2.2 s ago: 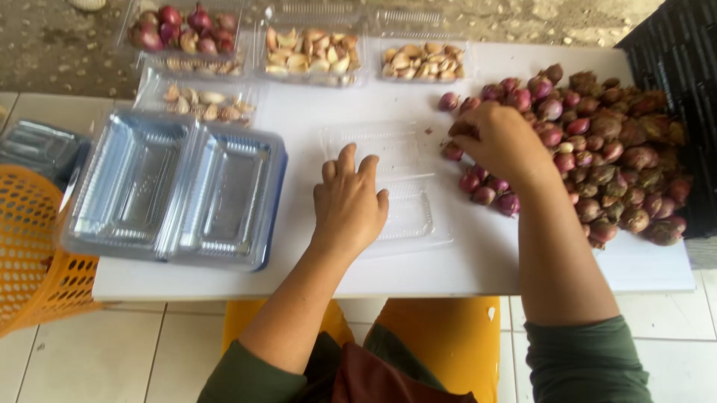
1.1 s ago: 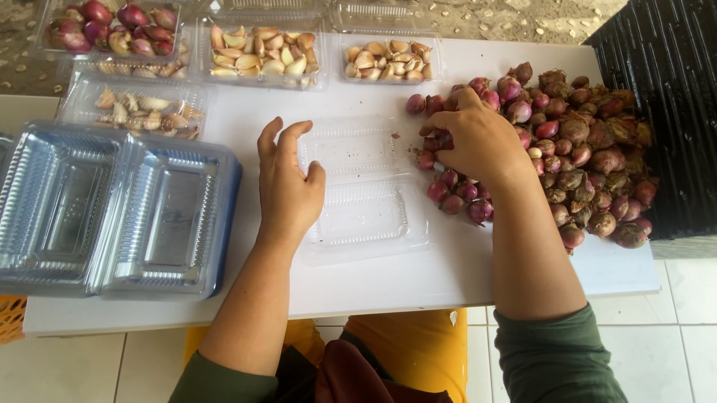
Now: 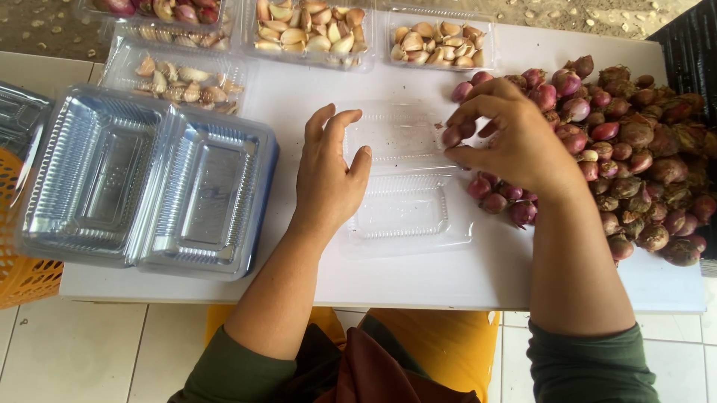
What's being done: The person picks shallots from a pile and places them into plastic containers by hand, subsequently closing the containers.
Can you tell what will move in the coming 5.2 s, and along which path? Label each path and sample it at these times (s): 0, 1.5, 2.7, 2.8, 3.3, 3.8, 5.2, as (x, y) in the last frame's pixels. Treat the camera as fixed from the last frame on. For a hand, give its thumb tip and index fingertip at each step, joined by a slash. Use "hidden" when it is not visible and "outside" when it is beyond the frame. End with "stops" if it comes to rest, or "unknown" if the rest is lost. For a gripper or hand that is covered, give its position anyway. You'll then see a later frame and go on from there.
clear plastic clamshell container: (406, 179) (405, 190) (402, 167) (404, 165) (396, 163) (394, 163) (402, 165)
light purple shallot: hidden (379, 242) (372, 222) (364, 219) (376, 207) stops
small red shallot: (453, 135) (385, 154) (358, 191) stops
round dark red shallot: hidden hidden hidden hidden hidden (491, 133) (381, 186)
left hand: (363, 151)/(359, 117) (345, 157)/(344, 110) (337, 142)/(332, 99) (337, 141)/(331, 99) (337, 138)/(328, 98) (338, 137)/(330, 101) (340, 147)/(338, 105)
right hand: (451, 157)/(453, 133) (387, 153)/(392, 139) (377, 232)/(367, 214) (371, 224)/(359, 211) (453, 159)/(449, 153) (487, 142)/(493, 116) (481, 203)/(485, 189)

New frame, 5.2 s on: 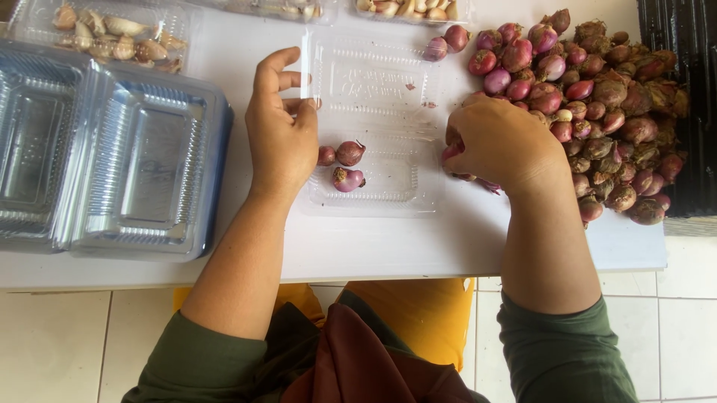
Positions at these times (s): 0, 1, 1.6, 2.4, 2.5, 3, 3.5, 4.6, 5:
bright red shallot: (454, 154) hidden (329, 186) stops
dark purple shallot: hidden hidden hidden (406, 194) (399, 196) (410, 174) stops
reddish shallot with dry tip: hidden hidden hidden hidden hidden hidden hidden (407, 147) (378, 164)
left hand: (302, 106)/(297, 56) (386, 130)/(394, 107) (474, 162)/(484, 164) (369, 209)/(383, 197) (371, 208)/(376, 195) (409, 205)/(411, 185) (468, 170)/(475, 132) (404, 168)/(411, 142) (381, 170)/(378, 164)
right hand: (455, 165)/(459, 151) (482, 156)/(477, 142) (492, 190)/(511, 172) (405, 206)/(396, 188) (406, 210)/(394, 192) (460, 172)/(459, 157) (476, 169)/(493, 149) (481, 168)/(489, 147) (404, 158)/(403, 140)

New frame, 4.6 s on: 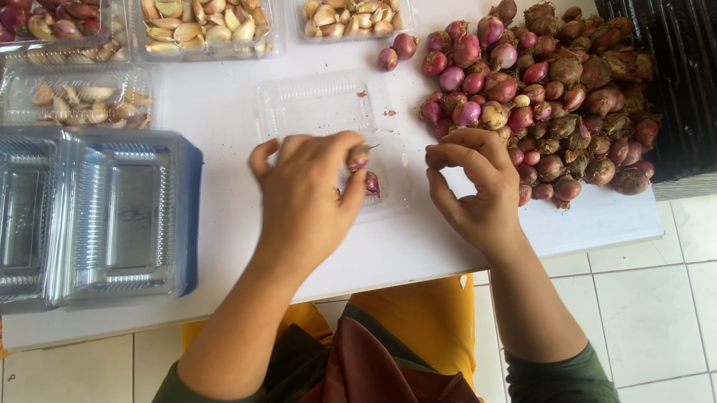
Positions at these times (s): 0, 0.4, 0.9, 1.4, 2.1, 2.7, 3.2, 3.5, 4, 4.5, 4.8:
reddish shallot with dry tip: (357, 157) (339, 177) hidden hidden (352, 157) stops
glossy purple shallot: hidden hidden hidden (466, 112) (363, 198) hidden hidden hidden (364, 196) stops
plump red-purple shallot: hidden hidden hidden hidden hidden hidden hidden hidden (373, 152) (351, 156) (338, 159)
left hand: (358, 177)/(358, 152) (340, 182)/(335, 177) (368, 199)/(354, 148) (363, 193)/(355, 154) (354, 189)/(358, 166) (398, 206)/(392, 163) (417, 112)/(435, 117) (418, 107)/(429, 113) (377, 164)/(377, 141) (371, 148)/(374, 143) (313, 156)/(329, 153)
right hand: (432, 165)/(431, 145) (354, 167)/(347, 151) (392, 123)/(392, 116) (461, 117)/(462, 98) (362, 201)/(359, 200) (435, 114)/(428, 99) (473, 120)/(472, 113) (470, 130)/(464, 135) (458, 112)/(455, 101) (397, 181)/(405, 165) (377, 188)/(377, 180)

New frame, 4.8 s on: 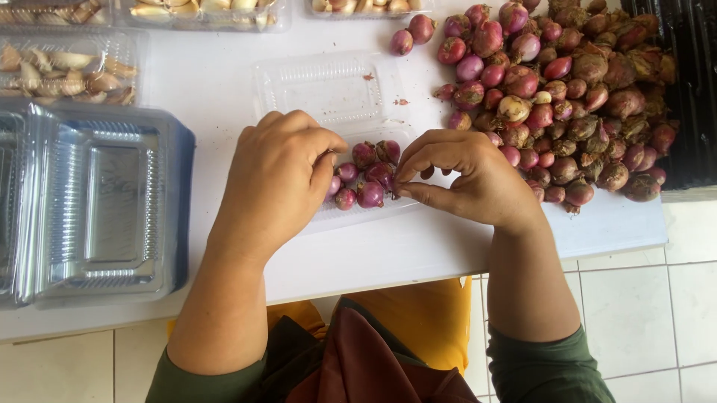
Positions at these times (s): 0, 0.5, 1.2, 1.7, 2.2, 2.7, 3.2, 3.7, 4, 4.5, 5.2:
small pink shallot: (345, 199) (345, 199) (345, 194) (340, 194) (333, 195) (325, 196) stops
plump red-purple shallot: (351, 156) (328, 160) hidden hidden hidden (322, 157) (338, 164) (336, 160) stops
small brownish shallot: (427, 171) hidden hidden hidden hidden (392, 185) stops
left hand: (327, 154)/(345, 150) (333, 168)/(329, 155) (356, 201)/(339, 188) (340, 200)/(333, 203) (340, 193)/(333, 203) (322, 152)/(320, 156) (333, 159)/(338, 161) (335, 189)/(337, 166) (324, 186)/(334, 175) (315, 154)/(319, 150) (335, 160)/(334, 155)
right hand: (397, 193)/(397, 185) (361, 197)/(356, 185) (368, 199)/(358, 190) (372, 196)/(360, 192) (365, 197)/(356, 198) (385, 143)/(382, 139) (373, 160)/(359, 147) (371, 174)/(372, 152) (373, 169)/(371, 153) (374, 166)/(370, 151) (358, 189)/(351, 146)

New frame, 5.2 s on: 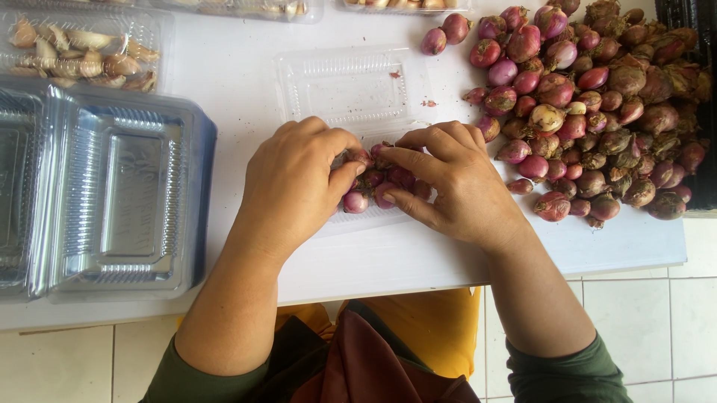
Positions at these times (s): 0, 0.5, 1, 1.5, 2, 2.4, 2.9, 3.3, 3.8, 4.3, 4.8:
clear plastic clamshell container: (357, 137) (357, 137) (366, 130) (377, 172) (374, 171) (366, 167) (346, 121) (328, 105) (310, 95) (283, 81) (270, 73)
light purple shallot: (343, 182) (343, 182) (343, 182) hidden hidden hidden hidden hidden (278, 94) (250, 79) (236, 74)
round dark red shallot: hidden hidden hidden hidden hidden hidden (299, 98) (279, 85) (260, 78) (234, 64) (220, 59)
bright red shallot: (326, 206) (326, 206) (326, 206) hidden hidden hidden hidden (275, 120) (254, 115) (225, 102) (213, 96)
small pink shallot: (355, 201) (355, 201) (355, 201) (355, 201) (352, 197) hidden hidden hidden (288, 120) (260, 106) (248, 99)
reddish shallot with dry tip: (380, 153) (380, 153) (380, 153) hidden hidden hidden (367, 105) (348, 91) (329, 82) (304, 68) (290, 59)
plump red-purple shallot: (356, 158) (356, 158) (356, 158) hidden hidden hidden (337, 102) (318, 87) (298, 79) (272, 65) (258, 58)
magenta shallot: hidden (411, 153) (411, 153) (411, 153) (411, 152) (407, 147) (394, 113) (376, 100) (358, 89) (334, 75) (320, 65)
small brownish shallot: (419, 192) (419, 192) (419, 192) (419, 192) (416, 189) (409, 184) (393, 151) (375, 139) hidden hidden hidden
left hand: (359, 163)/(357, 157) (340, 127)/(277, 70) (351, 112)/(234, 36) (344, 179)/(341, 94) (377, 241)/(389, 153) (340, 204)/(355, 177) (340, 152)/(353, 141) (339, 161)/(355, 111) (374, 183)/(361, 114) (364, 174)/(341, 97) (363, 180)/(327, 92)
right hand: (383, 194)/(379, 149) (417, 142)/(445, 96) (427, 137)/(479, 72) (500, 119)/(458, 113) (438, 146)/(446, 119) (419, 153)/(433, 119) (396, 171)/(403, 126) (383, 158)/(386, 128) (380, 144)/(375, 127) (359, 129)/(349, 114) (350, 122)/(337, 101)

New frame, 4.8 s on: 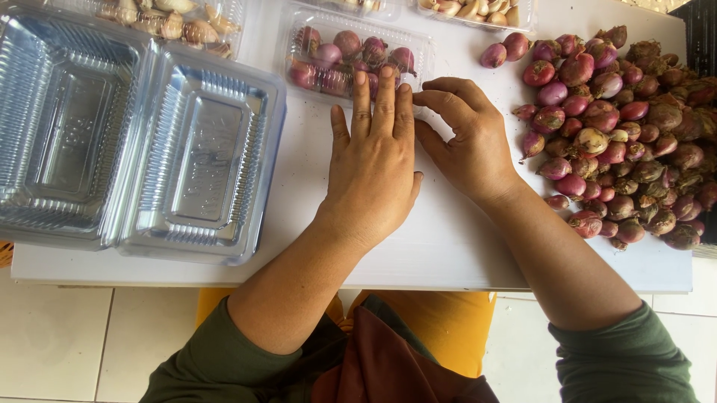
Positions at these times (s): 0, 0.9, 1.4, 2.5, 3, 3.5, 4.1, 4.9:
clear plastic clamshell container: (354, 59) (340, 54) (338, 52) stops
light purple shallot: (327, 55) (314, 47) (310, 46) stops
round dark red shallot: (308, 39) (293, 31) (289, 29) stops
bright red shallot: (301, 73) (289, 66) (286, 64) (286, 65) (282, 65) stops
small pink shallot: (332, 81) (319, 73) (317, 72) stops
reddish shallot with dry tip: (374, 49) (361, 41) (358, 40) (359, 42) (358, 40) stops
plump red-purple shallot: (346, 44) (334, 35) (330, 34) (332, 35) (329, 35) stops
magenta shallot: (401, 59) (389, 50) (387, 49) (388, 50) (386, 49) (388, 48) (382, 51) (372, 56)
left hand: (416, 175)/(404, 85) (418, 169)/(402, 76) (415, 166)/(392, 79) (415, 168)/(399, 77) (415, 167)/(397, 77) (418, 170)/(412, 68) (425, 168)/(419, 64) (296, 165)/(273, 129)
right hand: (417, 117)/(414, 95) (410, 122)/(403, 98) (407, 131)/(401, 103) (430, 117)/(421, 91) (420, 127)/(409, 93) (433, 119)/(431, 86) (462, 90)/(460, 73) (318, 122)/(300, 98)

